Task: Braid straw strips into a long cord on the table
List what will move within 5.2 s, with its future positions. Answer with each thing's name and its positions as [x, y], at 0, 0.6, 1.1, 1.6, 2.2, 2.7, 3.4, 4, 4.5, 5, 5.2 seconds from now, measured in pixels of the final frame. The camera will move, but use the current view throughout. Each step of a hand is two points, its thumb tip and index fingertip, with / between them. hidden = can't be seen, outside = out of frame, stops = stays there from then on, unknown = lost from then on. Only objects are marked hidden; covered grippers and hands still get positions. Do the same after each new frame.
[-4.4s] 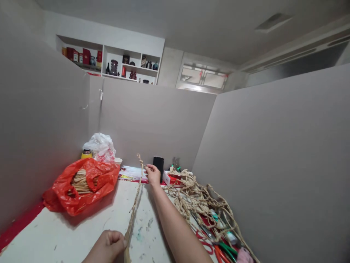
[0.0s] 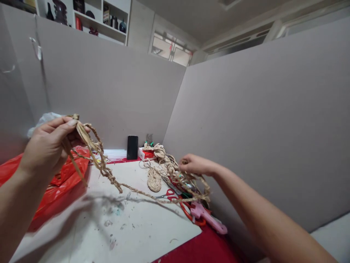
long braided straw cord: [129, 188] [125, 185] [145, 166] [122, 189] [121, 197] [149, 161] [144, 173] [131, 178] [133, 176] [133, 178] [132, 180]
left hand: [78, 124]/[79, 128] [69, 131]/[71, 133] [71, 135]/[72, 137] [92, 144]/[94, 148] [112, 159]/[113, 164] [84, 147]/[86, 146] [69, 140]/[75, 134] [110, 155]/[112, 160] [132, 179]/[132, 185] [130, 187]/[133, 188] [130, 185]/[131, 188]
right hand: [181, 170]/[183, 172] [202, 119]/[216, 119] [226, 77]/[236, 75] [168, 135]/[170, 137] [122, 177]/[119, 177] [182, 150]/[180, 153] [176, 160]/[177, 159] [144, 183]/[142, 185] [138, 179]/[136, 172] [136, 177]/[138, 175] [134, 178]/[136, 177]

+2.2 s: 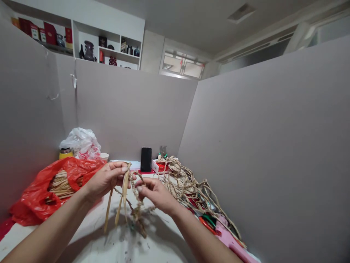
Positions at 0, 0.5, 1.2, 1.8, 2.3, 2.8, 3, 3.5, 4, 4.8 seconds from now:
long braided straw cord: [137, 208] [164, 174] [160, 186] [147, 190] [148, 188] [148, 190] [147, 192] [147, 197] stops
left hand: [129, 169]/[130, 175] [105, 157]/[107, 156] [94, 150]/[99, 145] [128, 166]/[129, 170] [147, 191]/[147, 197] [145, 200]/[148, 201] [145, 198]/[146, 202] [147, 199]/[146, 206] [147, 203]/[146, 209] [147, 203]/[147, 209]
right hand: [138, 188]/[135, 188] [200, 164]/[198, 167] [195, 174]/[195, 173] [159, 197]/[157, 199] [153, 192]/[151, 184] [151, 189]/[153, 187] [149, 191]/[151, 190] [149, 200]/[150, 197] [154, 201]/[152, 192] [151, 196]/[151, 190]

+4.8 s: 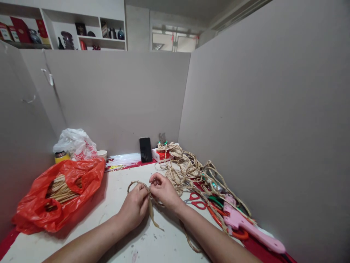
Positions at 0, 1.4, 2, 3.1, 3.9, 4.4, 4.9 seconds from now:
long braided straw cord: [149, 191] [153, 185] [155, 178] [154, 173] [156, 173] [138, 183] [140, 187]
left hand: [147, 197]/[148, 202] [148, 192]/[146, 200] [126, 171]/[126, 174] [136, 185]/[134, 192] [135, 187]/[134, 193] [136, 189]/[136, 193] [138, 192]/[138, 197]
right hand: [151, 189]/[151, 182] [157, 179]/[156, 172] [171, 164]/[171, 163] [180, 145]/[178, 144] [206, 150]/[203, 146] [142, 176]/[141, 177] [141, 182]/[143, 186]

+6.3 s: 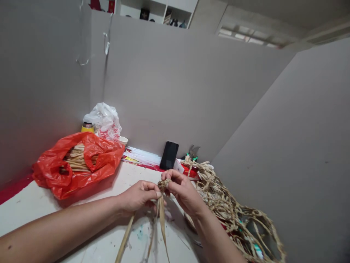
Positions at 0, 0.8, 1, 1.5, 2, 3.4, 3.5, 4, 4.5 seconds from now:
long braided straw cord: [163, 186] [160, 177] [155, 174] [155, 180] [160, 199] [159, 191] [162, 190] [147, 175] [147, 175]
left hand: [165, 195]/[160, 200] [150, 186]/[158, 187] [147, 183]/[153, 182] [150, 190]/[153, 191] [155, 204]/[162, 203] [153, 201]/[151, 206] [157, 204]/[155, 210] [148, 184]/[149, 186] [147, 180]/[146, 182]
right hand: [165, 186]/[168, 183] [166, 174]/[164, 176] [163, 174]/[159, 173] [154, 179]/[156, 182] [164, 197]/[165, 199] [161, 180]/[165, 185] [160, 175]/[164, 179] [145, 163]/[146, 163] [145, 162]/[146, 161]

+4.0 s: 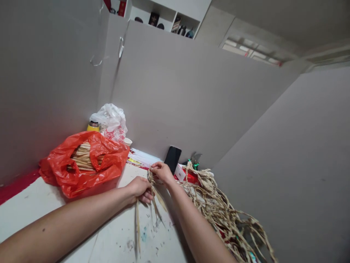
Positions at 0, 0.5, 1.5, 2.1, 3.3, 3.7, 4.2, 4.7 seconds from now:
right hand: [149, 166]/[150, 166] [148, 164]/[149, 163] [153, 187]/[155, 188] [152, 187]/[158, 191] [149, 192]/[147, 197] [159, 179]/[161, 188] [153, 187]/[156, 193] [152, 186]/[157, 193]

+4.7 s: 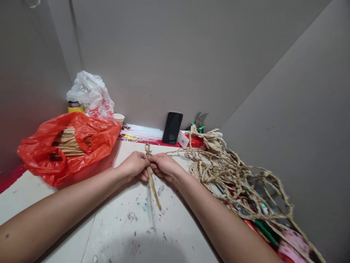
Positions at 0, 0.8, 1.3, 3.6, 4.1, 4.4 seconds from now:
flat straw strip: hidden hidden hidden hidden [7, 94] [46, 216]
left hand: [151, 164]/[153, 164] [149, 159]/[149, 165] [149, 160]/[149, 166] [53, 148]/[50, 147] [4, 82]/[5, 93] [50, 206]/[43, 211]

